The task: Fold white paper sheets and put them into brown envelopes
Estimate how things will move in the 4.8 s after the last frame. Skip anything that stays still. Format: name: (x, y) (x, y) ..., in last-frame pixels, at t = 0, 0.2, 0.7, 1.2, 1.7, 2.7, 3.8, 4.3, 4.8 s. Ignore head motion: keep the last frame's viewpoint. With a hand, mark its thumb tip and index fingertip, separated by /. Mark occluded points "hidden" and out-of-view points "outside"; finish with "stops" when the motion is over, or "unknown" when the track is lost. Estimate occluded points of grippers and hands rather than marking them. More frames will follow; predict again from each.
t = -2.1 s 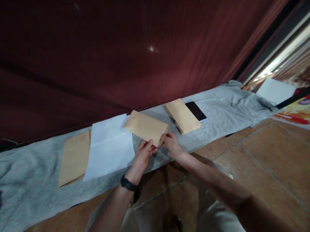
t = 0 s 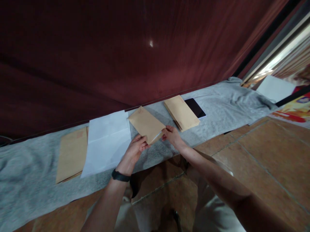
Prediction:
brown envelope: (147, 125) (147, 124) (149, 126) (153, 128) (151, 128) (152, 117) (153, 126) stops
left hand: (149, 138)/(145, 137) (148, 137)/(145, 136) (149, 138)/(147, 136) (149, 140)/(149, 137) (148, 141)/(146, 137) (148, 135)/(146, 131) (150, 147)/(148, 136) stops
right hand: (162, 131)/(162, 131) (162, 131)/(162, 132) (163, 137)/(164, 139) (166, 133)/(164, 132) (163, 135)/(158, 130) (160, 130)/(158, 129) (165, 144)/(159, 132) (164, 143)/(158, 132) (163, 143)/(157, 134)

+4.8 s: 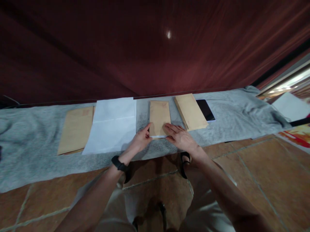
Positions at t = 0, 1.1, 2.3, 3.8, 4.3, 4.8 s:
left hand: (152, 139)/(152, 124) (152, 139)/(152, 124) (150, 135)/(153, 129) (158, 114)/(154, 106) unknown
right hand: (168, 138)/(163, 128) (167, 137)/(160, 130) (167, 132)/(163, 125) (161, 136)/(158, 127) stops

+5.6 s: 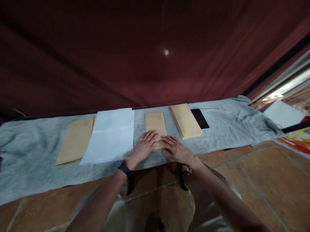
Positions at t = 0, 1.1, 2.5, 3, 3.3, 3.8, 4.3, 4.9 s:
left hand: (155, 143)/(159, 135) (152, 150)/(158, 146) (168, 169)/(166, 150) (167, 167)/(165, 149) (167, 167)/(164, 149) (165, 164)/(163, 150) (163, 164)/(162, 148) (162, 166)/(157, 150)
right hand: (164, 152)/(159, 143) (166, 146)/(163, 146) (166, 146)/(163, 146) (166, 145)/(163, 145) (166, 146)/(164, 145) (156, 155)/(153, 147) (157, 160)/(156, 146) (160, 159)/(163, 147)

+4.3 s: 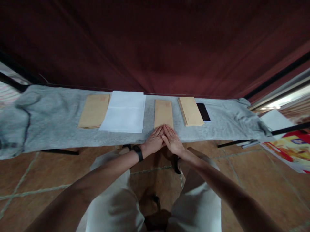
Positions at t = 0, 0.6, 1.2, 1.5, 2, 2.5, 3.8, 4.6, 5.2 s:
brown envelope: (164, 115) (163, 115) (163, 115) (163, 114) (164, 114) (164, 114) (164, 113) (172, 107) (164, 113)
left hand: (167, 142)/(167, 129) (165, 144)/(162, 130) (163, 141)/(163, 130) (164, 141)/(161, 130) (161, 140)/(156, 129) (156, 135)/(156, 128) (158, 126)/(157, 125) (167, 123)/(165, 124) (163, 126)/(159, 124)
right hand: (162, 137)/(163, 127) (165, 137)/(168, 129) (161, 136)/(162, 129) (163, 136)/(164, 128) (168, 136)/(169, 128) (159, 137)/(159, 129) (167, 133)/(166, 129) (174, 120)/(172, 125) (163, 128)/(160, 132)

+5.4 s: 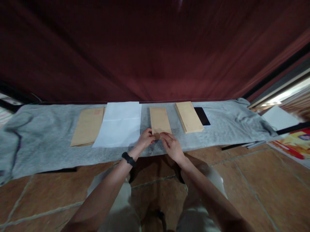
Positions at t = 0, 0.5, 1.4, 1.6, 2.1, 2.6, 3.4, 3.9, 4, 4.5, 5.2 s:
left hand: (158, 137)/(155, 134) (152, 138)/(154, 132) (163, 150)/(162, 138) (164, 150)/(161, 139) (161, 150)/(159, 139) (161, 149)/(159, 139) (163, 148)/(162, 138) stops
right hand: (162, 140)/(158, 135) (159, 146)/(157, 137) (167, 146)/(162, 138) (169, 145)/(165, 136) (162, 148)/(159, 139) (165, 144)/(163, 138) (167, 142)/(165, 138) (168, 142)/(166, 137) (169, 141)/(167, 136) (164, 144)/(162, 138) (168, 146)/(166, 137)

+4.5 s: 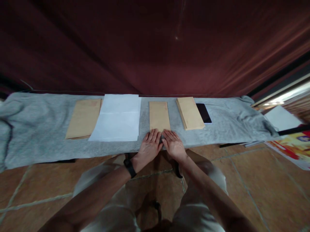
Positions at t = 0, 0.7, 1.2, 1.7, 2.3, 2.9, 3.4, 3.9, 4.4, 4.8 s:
left hand: (161, 144)/(160, 134) (162, 146)/(161, 134) (161, 146)/(162, 135) (161, 146)/(162, 136) (162, 143)/(162, 135) (155, 141)/(155, 134) (155, 131)/(154, 130) (157, 131)/(154, 130) (160, 132)/(155, 131) (164, 136)/(161, 133)
right hand: (163, 141)/(161, 133) (167, 142)/(165, 133) (167, 143)/(166, 134) (167, 142)/(165, 134) (165, 141)/(161, 133) (169, 142)/(166, 133) (170, 141)/(166, 134) (170, 140)/(165, 134) (173, 133)/(169, 127) (174, 130)/(174, 131)

